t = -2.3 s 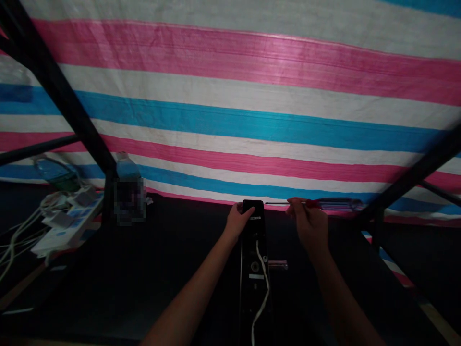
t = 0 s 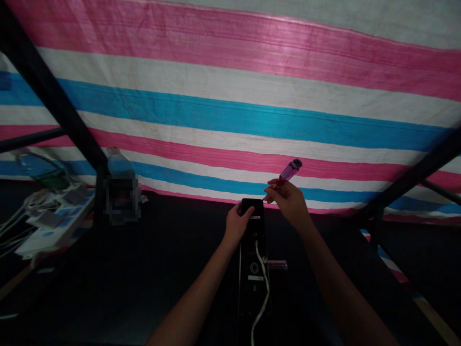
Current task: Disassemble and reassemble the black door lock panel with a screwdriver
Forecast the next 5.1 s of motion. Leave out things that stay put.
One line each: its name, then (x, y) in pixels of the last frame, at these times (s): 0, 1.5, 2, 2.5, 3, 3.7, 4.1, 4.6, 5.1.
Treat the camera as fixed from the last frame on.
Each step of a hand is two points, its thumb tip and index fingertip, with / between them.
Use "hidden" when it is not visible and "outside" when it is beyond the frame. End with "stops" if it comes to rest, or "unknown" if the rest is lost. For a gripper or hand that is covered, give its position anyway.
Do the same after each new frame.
screwdriver with purple and red handle: (281, 181) (278, 181) (283, 184) (308, 249) (304, 259) (309, 264) stops
left hand: (254, 207)/(251, 204) (254, 208)/(251, 204) (253, 206)/(251, 204) (247, 248)/(247, 241) (246, 249)/(250, 250) (249, 246)/(248, 251) stops
right hand: (266, 189)/(267, 186) (267, 186)/(270, 187) (272, 187)/(271, 189) (304, 247)/(303, 251) (301, 257)/(303, 259) (268, 232)/(263, 238) (270, 235)/(268, 246) stops

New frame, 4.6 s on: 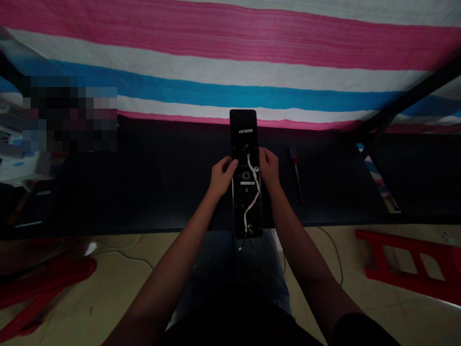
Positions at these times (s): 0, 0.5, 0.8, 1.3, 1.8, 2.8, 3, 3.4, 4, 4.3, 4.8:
right hand: (259, 148)/(259, 162) (259, 148)/(258, 161) (259, 148)/(258, 161) (259, 148)/(258, 161) (259, 149)/(257, 161) (254, 152)/(254, 140) stops

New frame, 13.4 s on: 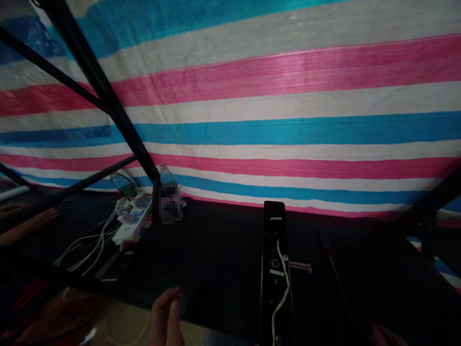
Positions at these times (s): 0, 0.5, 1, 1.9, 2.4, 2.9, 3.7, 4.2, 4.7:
screwdriver with purple and red handle: (332, 261) (327, 263) (331, 266) (353, 266) (373, 269) (377, 274) (369, 273) (365, 273) (361, 273)
left hand: (177, 297)/(178, 293) (270, 255)/(269, 244) (270, 256)/(270, 246) (272, 248)/(273, 246) (269, 245)/(273, 247) (269, 249)/(270, 253) (268, 250)/(270, 256) (266, 250)/(268, 258) (263, 248)/(269, 250)

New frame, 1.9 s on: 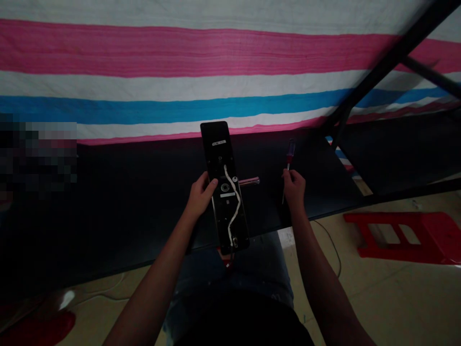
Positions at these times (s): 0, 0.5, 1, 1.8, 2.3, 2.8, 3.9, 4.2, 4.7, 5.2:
screwdriver with purple and red handle: (287, 171) (301, 168) (303, 171) (297, 172) (294, 173) (291, 174) (270, 178) (269, 178) (277, 175) (299, 175)
left hand: (217, 179)/(219, 176) (212, 177)/(218, 177) (214, 180)/(216, 183) (212, 182)/(215, 187) (210, 183)/(214, 189) (205, 182)/(213, 181) (211, 183)/(200, 164) (211, 183)/(200, 164) (208, 180)/(201, 163) (206, 180)/(202, 164)
right hand: (285, 169)/(283, 178) (295, 168)/(292, 174) (299, 168)/(296, 173) (293, 169)/(292, 174) unknown

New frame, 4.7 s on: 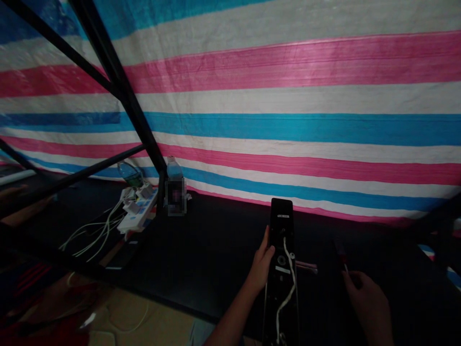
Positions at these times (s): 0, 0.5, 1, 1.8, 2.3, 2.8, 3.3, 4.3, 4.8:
screwdriver with purple and red handle: (346, 270) (382, 283) (307, 252) (276, 241) (283, 235) (283, 240) (285, 236) (302, 233) (288, 241)
left hand: (273, 246)/(267, 227) (272, 244)/(268, 228) (269, 246)/(268, 228) (271, 246)/(274, 239) (267, 245)/(269, 232) (267, 245)/(269, 232) (268, 245)/(269, 232) (269, 249)/(272, 241) (270, 249)/(273, 244)
right hand: (342, 271)/(345, 277) (377, 276)/(371, 285) (293, 250)/(286, 253) (272, 245)/(269, 246) (276, 242)/(271, 247) (276, 244)/(269, 245) (279, 243)/(273, 236) (298, 238)/(288, 238) (284, 245)/(276, 249)

